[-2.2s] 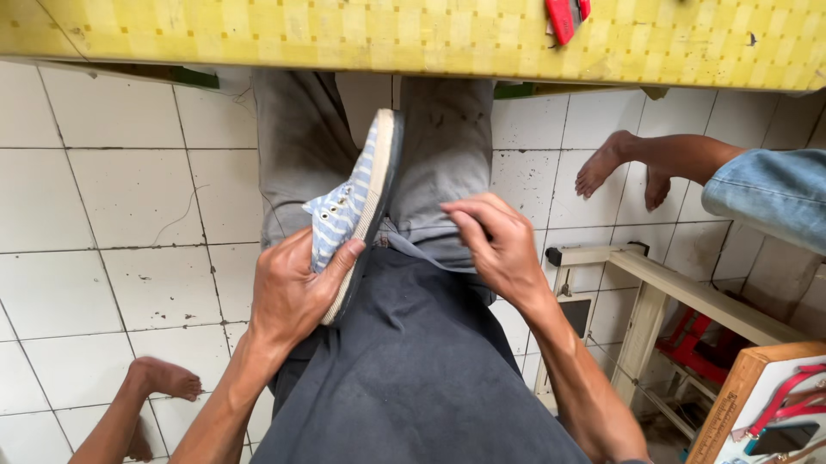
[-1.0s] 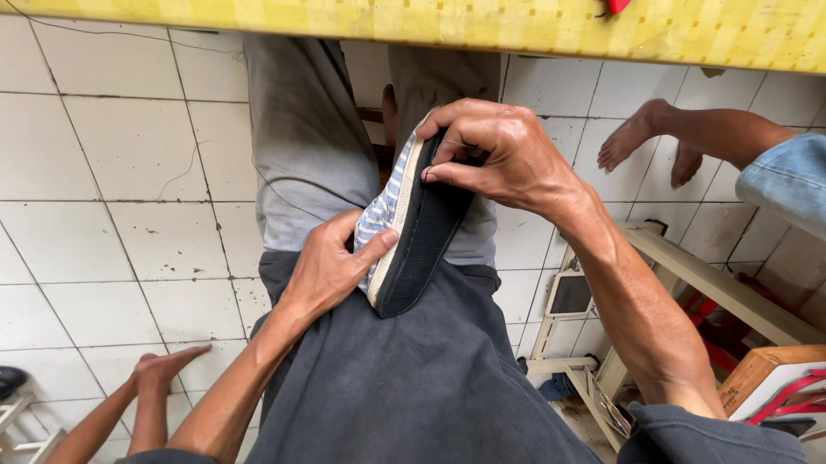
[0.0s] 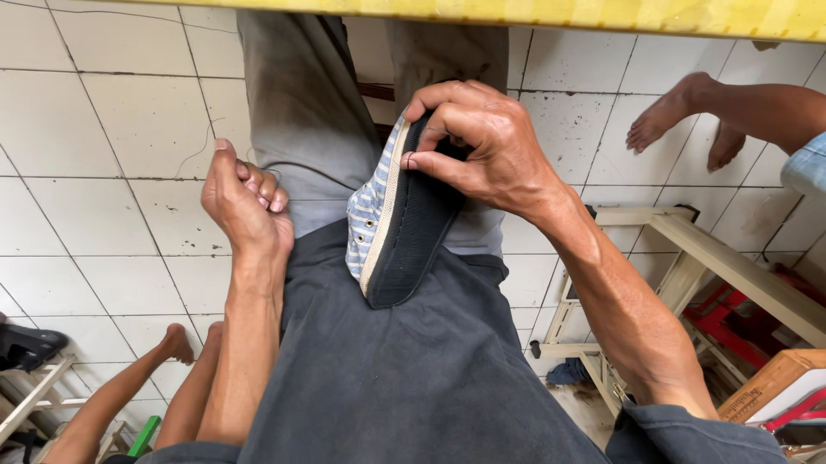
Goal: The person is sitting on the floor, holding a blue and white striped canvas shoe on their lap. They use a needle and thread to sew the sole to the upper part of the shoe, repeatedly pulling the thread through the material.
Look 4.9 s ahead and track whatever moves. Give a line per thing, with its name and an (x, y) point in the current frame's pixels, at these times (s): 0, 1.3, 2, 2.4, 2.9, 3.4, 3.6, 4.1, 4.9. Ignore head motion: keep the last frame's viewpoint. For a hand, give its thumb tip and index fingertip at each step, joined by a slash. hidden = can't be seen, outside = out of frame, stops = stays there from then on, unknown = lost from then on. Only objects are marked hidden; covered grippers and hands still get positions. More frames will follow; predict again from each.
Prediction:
blue and white striped canvas shoe: (403, 211) (430, 213) (391, 220) (408, 212) (406, 207) (409, 207) (410, 209) (411, 203) (416, 195)
sewing awl with wooden handle: (457, 142) (528, 175) (536, 257) (524, 242) (453, 220) (457, 224) (469, 231) (483, 230) (474, 213)
black sewing thread: (316, 200) (306, 218) (278, 176) (296, 172) (266, 200) (273, 200) (278, 199) (276, 184) (276, 184)
left hand: (224, 144)/(242, 178) (426, 268)/(422, 255) (383, 249)/(397, 203) (402, 231)/(413, 194) (398, 221)/(405, 193) (403, 226)/(410, 197) (407, 232)/(414, 204) (413, 233)/(413, 209) (417, 227)/(415, 208)
right hand: (400, 159)/(429, 156) (465, 180)/(486, 183) (494, 234)/(508, 229) (512, 238)/(526, 213) (446, 237)/(437, 212) (455, 231)/(444, 211) (461, 234)/(453, 215) (470, 225)/(467, 224) (451, 202)/(448, 198)

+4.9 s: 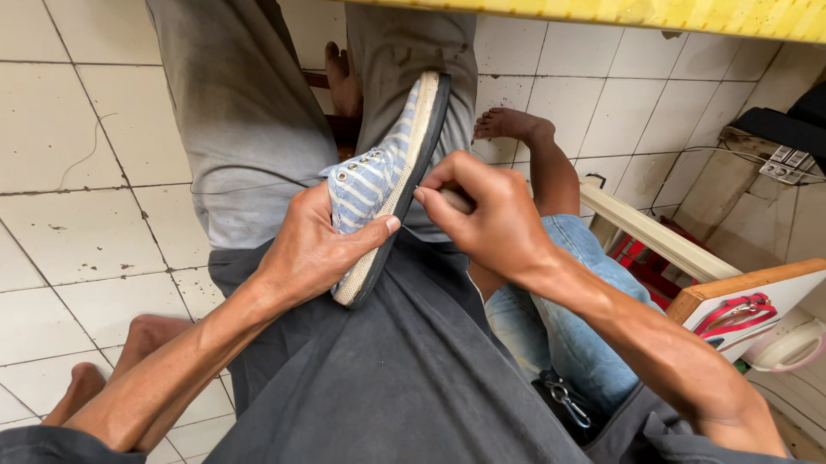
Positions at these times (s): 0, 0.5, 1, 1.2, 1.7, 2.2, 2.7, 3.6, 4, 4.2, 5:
blue and white striped canvas shoe: (390, 187) (398, 170) (423, 177) (423, 177) (418, 180) (414, 189) (411, 180) (412, 181) (417, 178) (414, 177) (398, 175)
sewing awl with wooden handle: (452, 200) (473, 175) (488, 188) (490, 189) (488, 195) (483, 198) (473, 192) (467, 193) (474, 194) (475, 188) (453, 199)
black sewing thread: (252, 188) (252, 188) (199, 211) (215, 206) (196, 202) (222, 210) (238, 200) (237, 200) (240, 194) (237, 192) (230, 173)
left hand: (395, 220)/(390, 200) (420, 204)/(401, 195) (306, 252)/(289, 257) (330, 258)/(336, 257) (282, 208)/(277, 224) (364, 213)/(375, 200) (403, 194)/(399, 204) (411, 200)/(410, 200) (423, 193)/(418, 193) (419, 196)/(418, 191) (307, 182)/(322, 199)
right hand: (427, 191)/(425, 187) (444, 173)/(445, 165) (466, 184)/(469, 190) (464, 185)/(465, 189) (461, 196)/(463, 189) (459, 200)/(461, 185) (443, 201)/(454, 196) (447, 195)/(457, 199) (444, 192)/(452, 195) (442, 192)/(455, 176) (419, 189)/(488, 132)

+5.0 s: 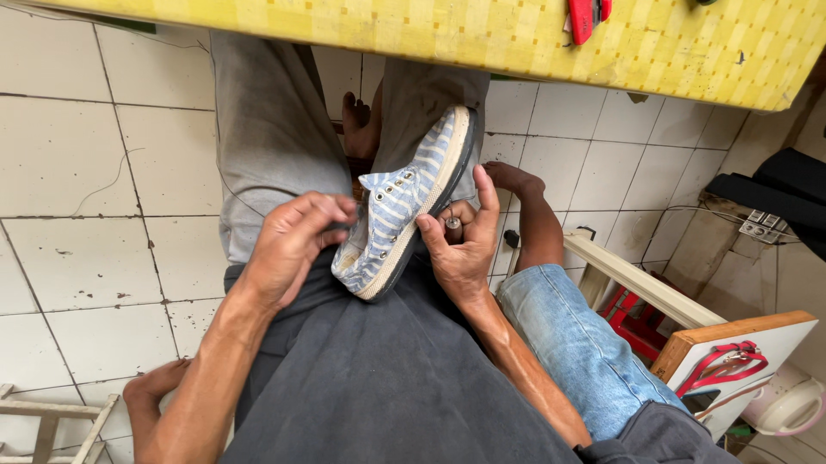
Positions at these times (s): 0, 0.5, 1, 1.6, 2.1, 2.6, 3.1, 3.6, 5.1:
blue and white striped canvas shoe: (405, 204) (402, 195) (410, 197) (403, 202) (408, 207) (409, 207) (409, 207) (257, 191) (397, 225)
sewing awl with wooden handle: (453, 226) (441, 222) (465, 234) (484, 232) (467, 207) (451, 220) (494, 231) hidden (457, 188)
black sewing thread: (265, 191) (279, 192) (274, 192) (428, 198) (427, 201) (428, 204) (447, 219) hidden (272, 225)
left hand: (328, 202)/(340, 218) (413, 220)/(384, 242) (386, 192)/(371, 202) (382, 196)/(370, 223) (394, 199)/(376, 230) (397, 200)/(375, 232) (393, 202)/(385, 225) (261, 205)/(231, 251) (378, 230)/(371, 246)
right hand: (423, 216)/(483, 170) (406, 215)/(428, 178) (432, 222)/(436, 214) (461, 230)/(468, 212) (460, 210)/(461, 202) (444, 223)/(443, 212) (470, 229)/(478, 219) unknown

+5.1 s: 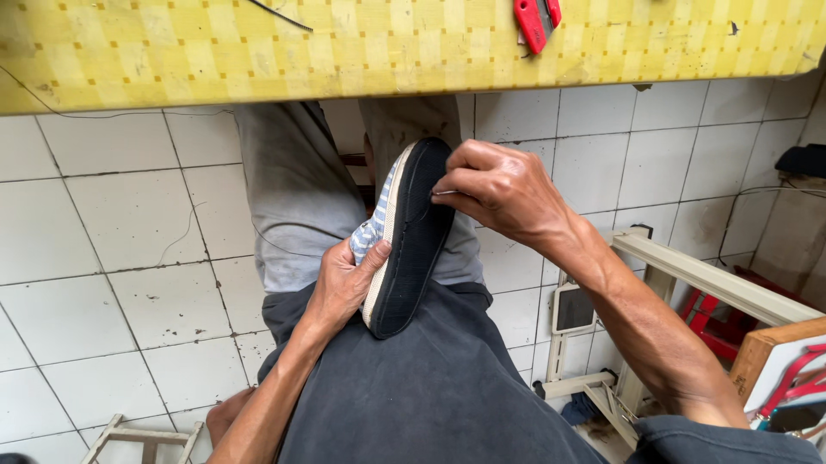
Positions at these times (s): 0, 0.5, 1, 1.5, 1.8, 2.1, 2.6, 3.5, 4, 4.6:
blue and white striped canvas shoe: (407, 236) (404, 247) (414, 236) (420, 230) (420, 224) (417, 231) (412, 240) (402, 238) (386, 243) (392, 242)
sewing awl with wooden handle: (449, 193) (464, 192) (478, 191) (474, 185) (470, 184) (477, 190) (476, 186) (476, 207) (512, 239) (448, 233)
black sewing thread: (284, 245) (290, 227) (285, 227) (299, 220) (295, 216) (300, 210) (282, 178) (283, 172) (447, 233) (437, 225)
left hand: (388, 242)/(385, 258) (360, 259)/(345, 283) (323, 176)/(335, 192) (380, 119)/(382, 151) (382, 132)/(379, 158) (392, 143)/(388, 155) (371, 251)/(373, 241) (415, 267)/(416, 246) (387, 248)/(393, 227) (383, 246)/(390, 223)
right hand: (435, 190)/(445, 191) (401, 187)/(413, 182) (436, 191)/(442, 187) (438, 179)/(445, 180) (434, 178)/(441, 180) (438, 186)/(444, 184) (434, 187)/(440, 183) (434, 200)/(437, 202) (472, 228)/(478, 226) (455, 249)/(444, 226)

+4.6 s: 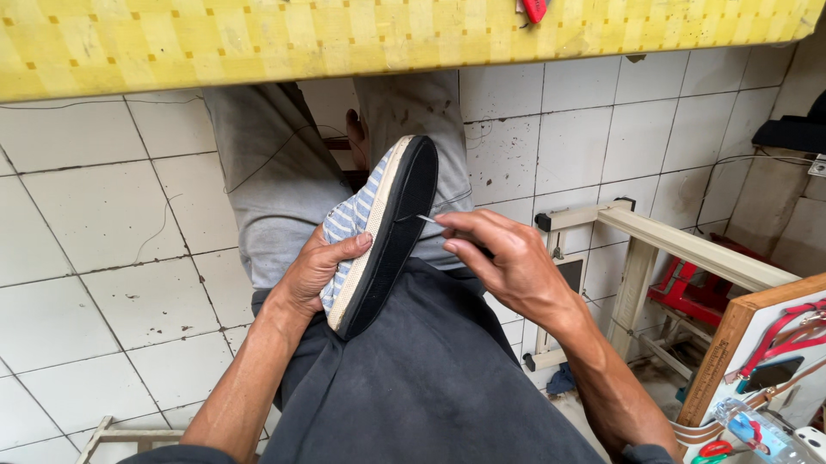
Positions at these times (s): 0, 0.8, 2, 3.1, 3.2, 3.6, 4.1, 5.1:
blue and white striped canvas shoe: (382, 235) (382, 236) (410, 237) (415, 175) (419, 182) (422, 191) (429, 198) (411, 202)
sewing awl with wooden handle: (441, 224) (424, 224) (482, 231) (473, 196) (477, 197) (483, 196) (495, 203) hidden
black sewing thread: (426, 213) (441, 206) (262, 166) stops
left hand: (372, 239)/(378, 214) (377, 237)/(381, 214) (415, 260)/(407, 264) (408, 237)/(395, 218) (392, 248)/(388, 221) (352, 213)/(362, 174) (404, 213)/(399, 207) (388, 232)/(383, 234)
right hand: (449, 241)/(436, 217) (431, 236)/(417, 220) (469, 229)/(462, 228) (453, 195)/(452, 194) (457, 194)/(454, 197) (458, 191)/(455, 195) (473, 211)/(477, 186) (433, 177)/(437, 174)

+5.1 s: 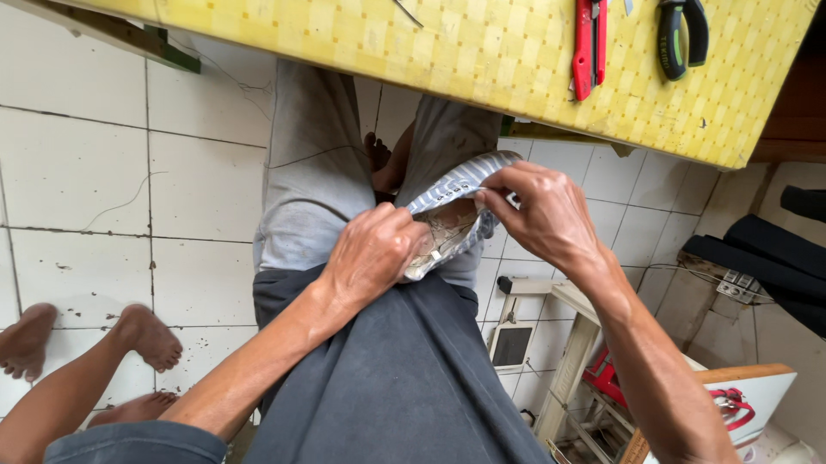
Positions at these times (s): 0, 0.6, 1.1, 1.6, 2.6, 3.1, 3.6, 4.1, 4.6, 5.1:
blue and white striped canvas shoe: (452, 213) (469, 213) (472, 208) (465, 209) (471, 206) (458, 198) (439, 221) (436, 220) (442, 227) (439, 228)
black sewing thread: (310, 156) (310, 156) (306, 169) (303, 183) (310, 186) (310, 177) (304, 182) (306, 184) (311, 194) (310, 208)
left hand: (421, 235)/(416, 237) (450, 218)/(452, 223) (470, 236)/(473, 235) (419, 213)/(412, 219) (458, 208)/(455, 218) (464, 197)/(452, 210) (445, 230)/(442, 229) (448, 236)/(447, 229) (453, 238)/(450, 240) (448, 238)/(445, 240)
right hand: (481, 194)/(483, 193) (485, 205)/(483, 202) (499, 203)/(495, 204) (491, 190)/(487, 190) (486, 181)/(479, 177) (488, 227)/(487, 216) (484, 230)/(478, 230) (486, 227)/(478, 227) (479, 228)/(483, 235) (474, 228)/(480, 233)

